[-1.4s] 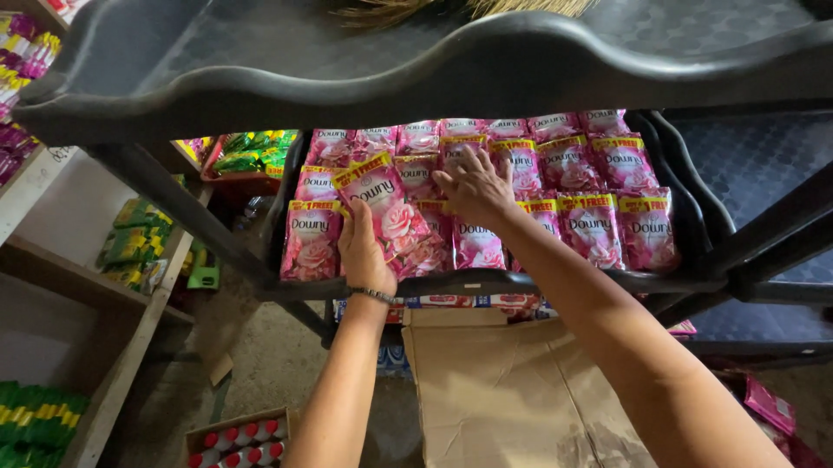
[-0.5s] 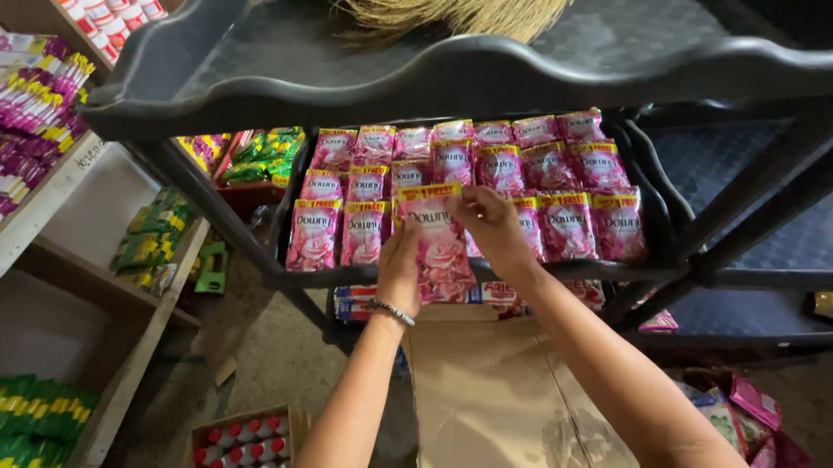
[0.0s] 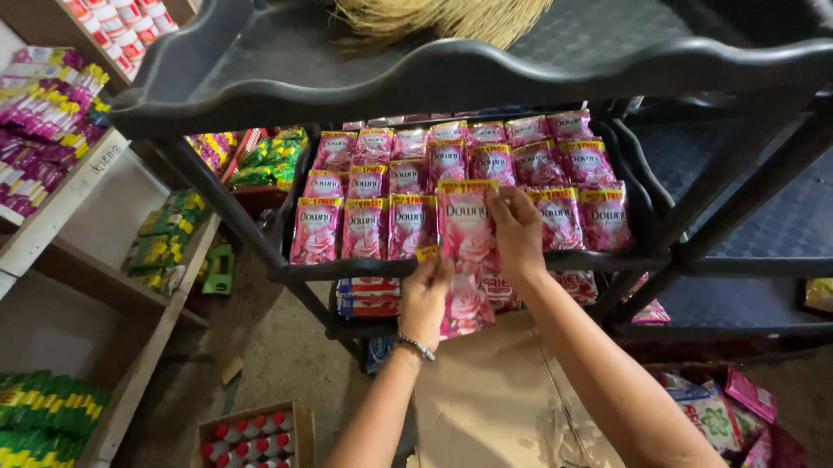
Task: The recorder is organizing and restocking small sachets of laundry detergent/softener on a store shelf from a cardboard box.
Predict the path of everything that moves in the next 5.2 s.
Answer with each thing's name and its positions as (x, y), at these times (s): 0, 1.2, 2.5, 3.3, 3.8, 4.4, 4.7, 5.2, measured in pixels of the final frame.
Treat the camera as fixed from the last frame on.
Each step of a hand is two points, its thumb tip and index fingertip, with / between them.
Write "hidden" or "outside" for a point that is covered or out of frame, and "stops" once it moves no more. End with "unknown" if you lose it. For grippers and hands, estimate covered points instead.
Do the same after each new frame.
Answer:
pink Downy sachet: (467, 227) (457, 257) (415, 147) (405, 160) stops
pink Downy sachet: (459, 302) (444, 325) (358, 214) (365, 210) (368, 214) (376, 211) (377, 211) (392, 221)
left hand: (452, 259)/(458, 268) (438, 289)/(440, 296) (361, 193)/(358, 191) (364, 196)/(364, 192) (370, 197)/(370, 192) (376, 195)/(375, 192) (377, 197)/(377, 191) (377, 201)/(345, 171)
right hand: (486, 190)/(484, 192) (473, 251)/(473, 249) (425, 138)/(428, 140) (380, 178)/(398, 163) (375, 172)/(389, 152) (426, 155)/(440, 135) (437, 167)/(440, 139) (423, 204)/(422, 210)

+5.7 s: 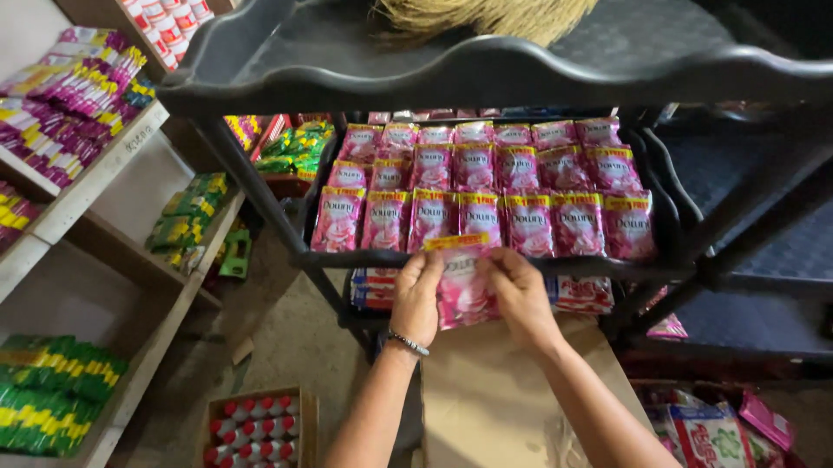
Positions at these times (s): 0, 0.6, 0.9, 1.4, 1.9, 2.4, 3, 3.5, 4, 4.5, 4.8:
pink Downy sachet: (463, 279) (514, 305) (519, 305) (478, 310) (419, 193) (400, 141) (401, 156) (391, 151) (399, 164) stops
left hand: (444, 254)/(453, 252) (482, 315)/(487, 327) (485, 311)/(492, 317) (455, 309)/(460, 313) (409, 204)/(406, 211) (381, 153)/(380, 144) (370, 164)/(373, 168) (403, 176)/(396, 163) (420, 176)/(408, 158) (447, 198)/(437, 172) (468, 191)/(454, 164)
right hand: (484, 266)/(477, 264) (532, 283)/(526, 278) (542, 280)/(532, 279) (495, 306)/(493, 309) (434, 197)/(443, 200) (418, 143)/(428, 119) (418, 163)/(420, 160) (406, 176)/(394, 149) (420, 154)/(422, 136) (464, 193)/(474, 171) (490, 187)/(501, 168)

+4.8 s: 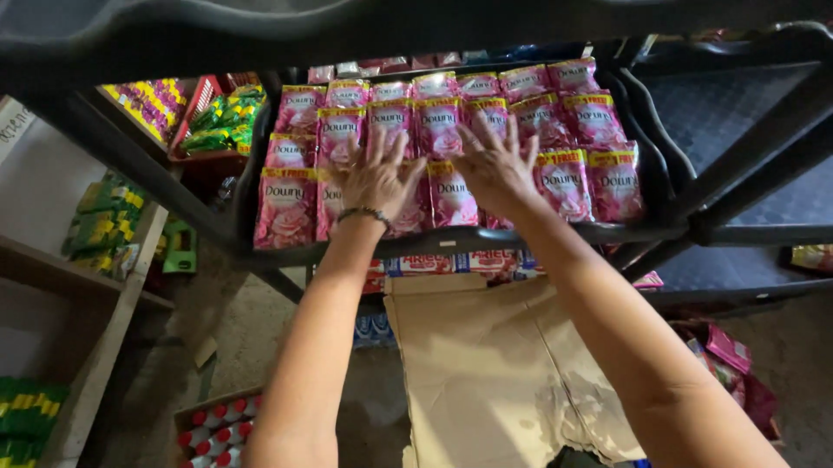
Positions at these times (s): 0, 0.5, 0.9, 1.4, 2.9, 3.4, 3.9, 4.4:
left hand: (425, 160)/(405, 128) (482, 175)/(458, 145) (492, 179)/(472, 141) (507, 182)/(480, 148) (353, 180)/(305, 159) (416, 195)/(389, 156) (422, 188)/(397, 157) (462, 215)/(439, 179)
right hand: (450, 154)/(460, 129) (485, 164)/(499, 139) (514, 152)/(530, 126) (536, 160)/(558, 135) (398, 202)/(407, 158) (480, 178)/(487, 150) (489, 186)/(503, 151) (516, 190)/(522, 164)

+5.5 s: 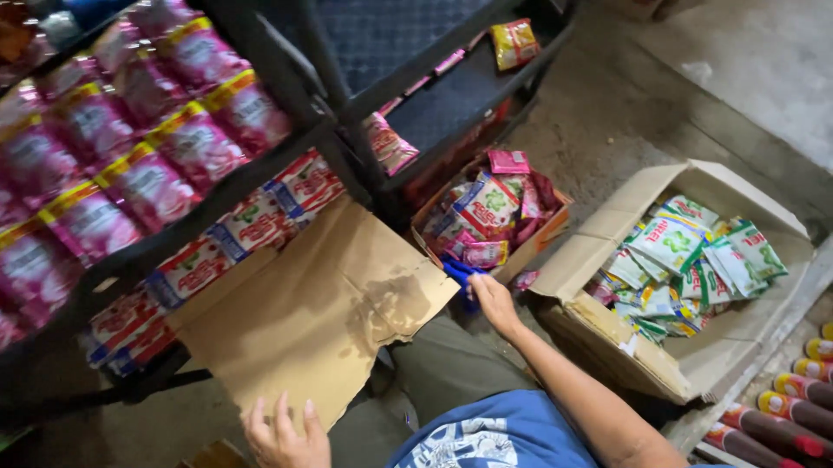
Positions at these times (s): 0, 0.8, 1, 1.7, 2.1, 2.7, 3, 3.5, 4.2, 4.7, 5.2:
bunch of pink Downy sachets: (482, 252) (482, 252) (482, 252) (472, 249) (469, 252) (466, 253) (467, 256) (479, 237) (479, 224) (440, 220) (468, 247)
left hand: (313, 402)/(289, 398) (461, 375)/(457, 360) (461, 373)/(456, 362) (455, 376)/(455, 366) (455, 376)/(456, 369) (456, 378)/(457, 374) (459, 377)/(459, 376) (461, 357)/(461, 352) (466, 363)/(475, 362) (425, 372)/(428, 364) (427, 376)/(430, 370)
right hand: (476, 282)/(471, 282) (496, 254)/(492, 244) (496, 243)/(490, 219) (492, 245)/(489, 254) (479, 245)/(478, 246) (481, 254)/(470, 238) (470, 259)/(470, 254) (490, 224)/(488, 227) (511, 222)/(496, 209) (459, 214)/(459, 208) (480, 243)/(481, 242)

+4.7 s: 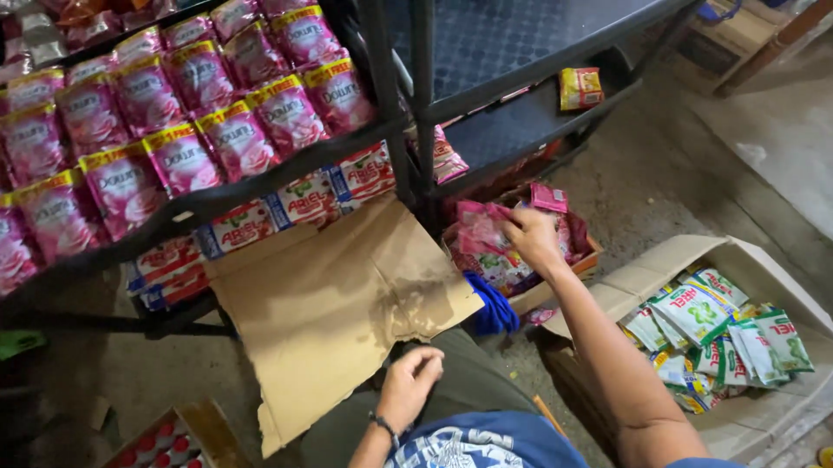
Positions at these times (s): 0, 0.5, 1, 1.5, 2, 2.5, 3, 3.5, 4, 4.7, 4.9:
bunch of pink Downy sachets: (484, 227) (499, 266) (508, 253) (427, 258) (306, 344) (359, 363) (377, 401) (364, 398) (370, 377) (378, 368) (370, 387)
left hand: (438, 365)/(443, 358) (438, 371)/(442, 367) (438, 359)/(440, 362) (372, 311)/(435, 299) (281, 338)/(300, 323) (328, 349)/(289, 332) (327, 361)/(357, 353) (332, 369)/(346, 364) (343, 371)/(354, 360) (350, 371)/(329, 332) (331, 359)/(301, 329)
right hand: (503, 226)/(504, 222) (511, 266)/(512, 266) (518, 247)/(516, 247) (462, 292)/(455, 287) (397, 359)/(380, 352) (390, 313)/(381, 307) (375, 371)/(366, 368) (373, 356)/(377, 352) (393, 309)/(381, 307) (405, 295)/(397, 299) (398, 353)/(400, 361)

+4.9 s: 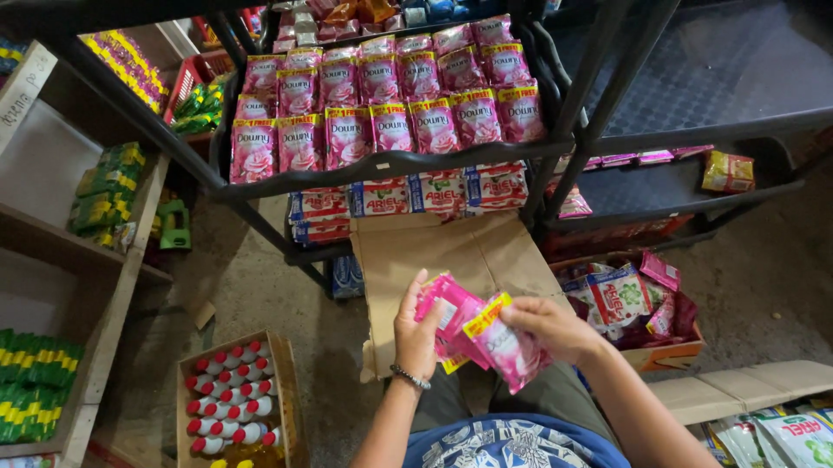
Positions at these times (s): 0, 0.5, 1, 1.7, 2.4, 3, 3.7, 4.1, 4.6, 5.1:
bunch of pink Downy sachets: (479, 331) (477, 308) (454, 306) (483, 307) (472, 301) (494, 312) (492, 274) (487, 286) (473, 268) (468, 234)
left hand: (444, 303)/(423, 272) (428, 291)/(439, 284) (408, 280)/(429, 274) (401, 278)/(434, 269) (389, 281)/(420, 261) (449, 285)/(471, 283) (442, 260)/(465, 264) (460, 263)/(476, 270) (457, 236)/(474, 259) (441, 205)/(468, 234)
right hand: (503, 317)/(503, 324) (517, 286)/(508, 285) (529, 296)/(518, 293) (523, 282)/(519, 287) (501, 296)/(497, 291) (506, 290)/(503, 294) (521, 228)/(517, 224) (486, 250)/(488, 238) (468, 279)/(467, 229) (461, 270)/(462, 222)

